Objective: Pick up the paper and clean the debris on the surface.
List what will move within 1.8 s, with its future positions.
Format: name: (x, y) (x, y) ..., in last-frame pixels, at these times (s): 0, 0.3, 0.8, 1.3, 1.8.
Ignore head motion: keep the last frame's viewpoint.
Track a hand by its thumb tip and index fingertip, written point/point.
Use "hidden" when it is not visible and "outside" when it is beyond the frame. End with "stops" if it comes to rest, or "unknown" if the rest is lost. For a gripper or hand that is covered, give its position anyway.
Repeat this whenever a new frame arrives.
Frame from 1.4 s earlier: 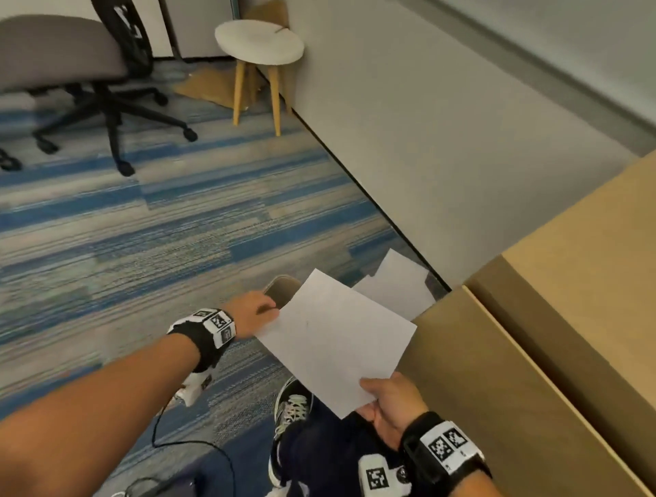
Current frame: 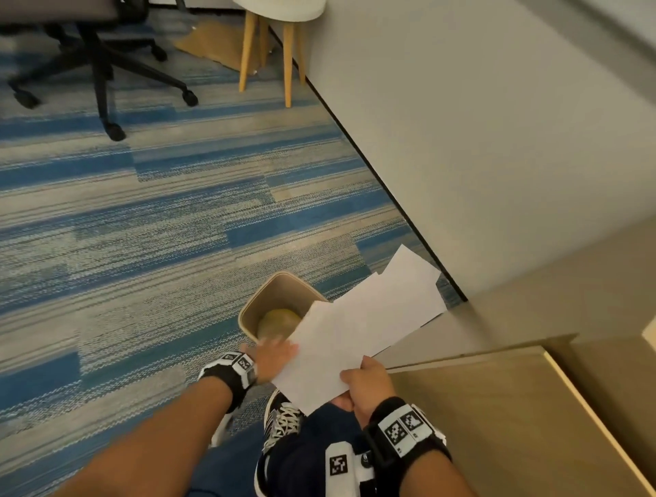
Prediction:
white sheet of paper: (326, 354) (332, 360) (427, 449) outside outside
left hand: (301, 349)/(297, 339) (284, 318)/(277, 313) (293, 306)/(301, 316) outside outside
right hand: (342, 379)/(333, 358) (370, 396)/(353, 373) outside unknown

